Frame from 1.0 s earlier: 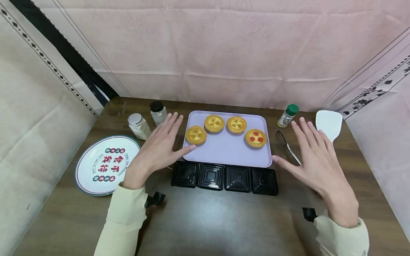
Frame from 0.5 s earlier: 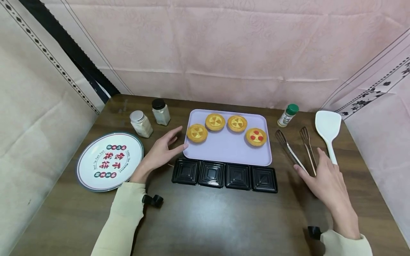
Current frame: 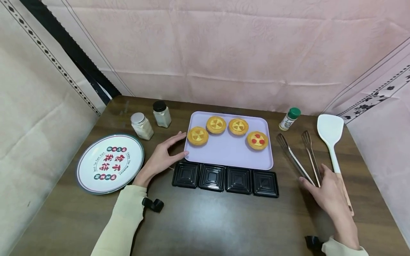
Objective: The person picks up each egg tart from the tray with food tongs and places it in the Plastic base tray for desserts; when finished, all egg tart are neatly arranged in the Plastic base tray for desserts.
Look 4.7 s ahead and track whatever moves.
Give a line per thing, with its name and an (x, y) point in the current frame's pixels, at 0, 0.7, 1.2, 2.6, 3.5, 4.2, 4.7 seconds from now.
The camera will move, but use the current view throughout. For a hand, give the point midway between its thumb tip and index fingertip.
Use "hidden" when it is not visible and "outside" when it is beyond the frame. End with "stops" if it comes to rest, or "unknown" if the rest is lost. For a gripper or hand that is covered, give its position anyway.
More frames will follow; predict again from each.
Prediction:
metal food tongs: (304, 159) (304, 159) (304, 159) (297, 150) (298, 150) (295, 151) (293, 152)
right hand: (310, 171) (309, 172) (310, 172) (303, 159) (304, 158) (299, 159) (298, 159)

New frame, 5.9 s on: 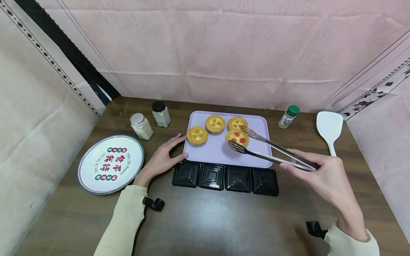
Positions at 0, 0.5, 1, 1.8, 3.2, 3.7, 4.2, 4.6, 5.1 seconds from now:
metal food tongs: (275, 153) (225, 173) (220, 176) (219, 176) (265, 136) (262, 136) (262, 137) (265, 136) (268, 149)
egg tart with red topping: (237, 139) (189, 165) (186, 170) stops
yellow egg tart: (238, 124) (238, 124) (238, 124) (238, 124) (238, 124) (237, 124) (238, 124) (240, 123) (225, 139)
right hand: (284, 160) (236, 177) (229, 181) (230, 180) (271, 141) (268, 143) (268, 142) (272, 142) (280, 154)

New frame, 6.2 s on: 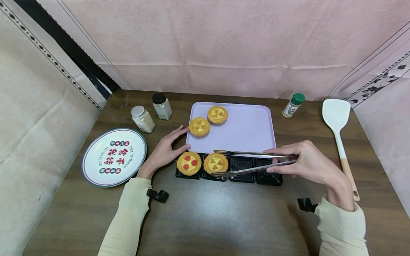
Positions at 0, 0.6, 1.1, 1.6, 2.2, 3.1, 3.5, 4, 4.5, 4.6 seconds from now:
metal food tongs: (255, 162) (255, 162) (255, 150) (233, 132) (228, 135) (228, 134) (228, 133) (266, 145) (290, 175) (290, 176)
yellow egg tart: (199, 127) (199, 127) (199, 127) (199, 127) (199, 127) (199, 125) (198, 125) (226, 132) (245, 162) (244, 164)
right hand: (267, 161) (266, 161) (268, 151) (240, 137) (232, 139) unknown

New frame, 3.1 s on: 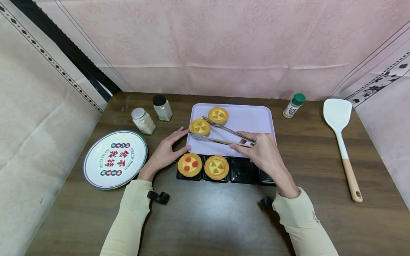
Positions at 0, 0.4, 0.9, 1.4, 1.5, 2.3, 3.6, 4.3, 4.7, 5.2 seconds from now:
metal food tongs: (228, 135) (228, 134) (267, 145) (291, 176) (291, 177) (289, 180) (249, 123) (245, 124) stops
yellow egg tart: (199, 126) (199, 126) (226, 133) (245, 163) (245, 165) (245, 168) stops

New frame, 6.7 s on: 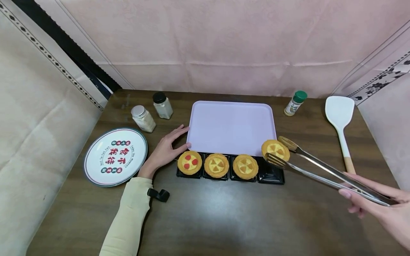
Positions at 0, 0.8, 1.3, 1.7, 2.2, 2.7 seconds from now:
metal food tongs: (328, 175) (324, 192) (338, 160) (329, 147) (325, 145) (317, 144)
yellow egg tart: (275, 151) (273, 169) stops
right hand: (348, 181) (339, 198) (348, 169) (338, 154) (334, 151) (328, 156)

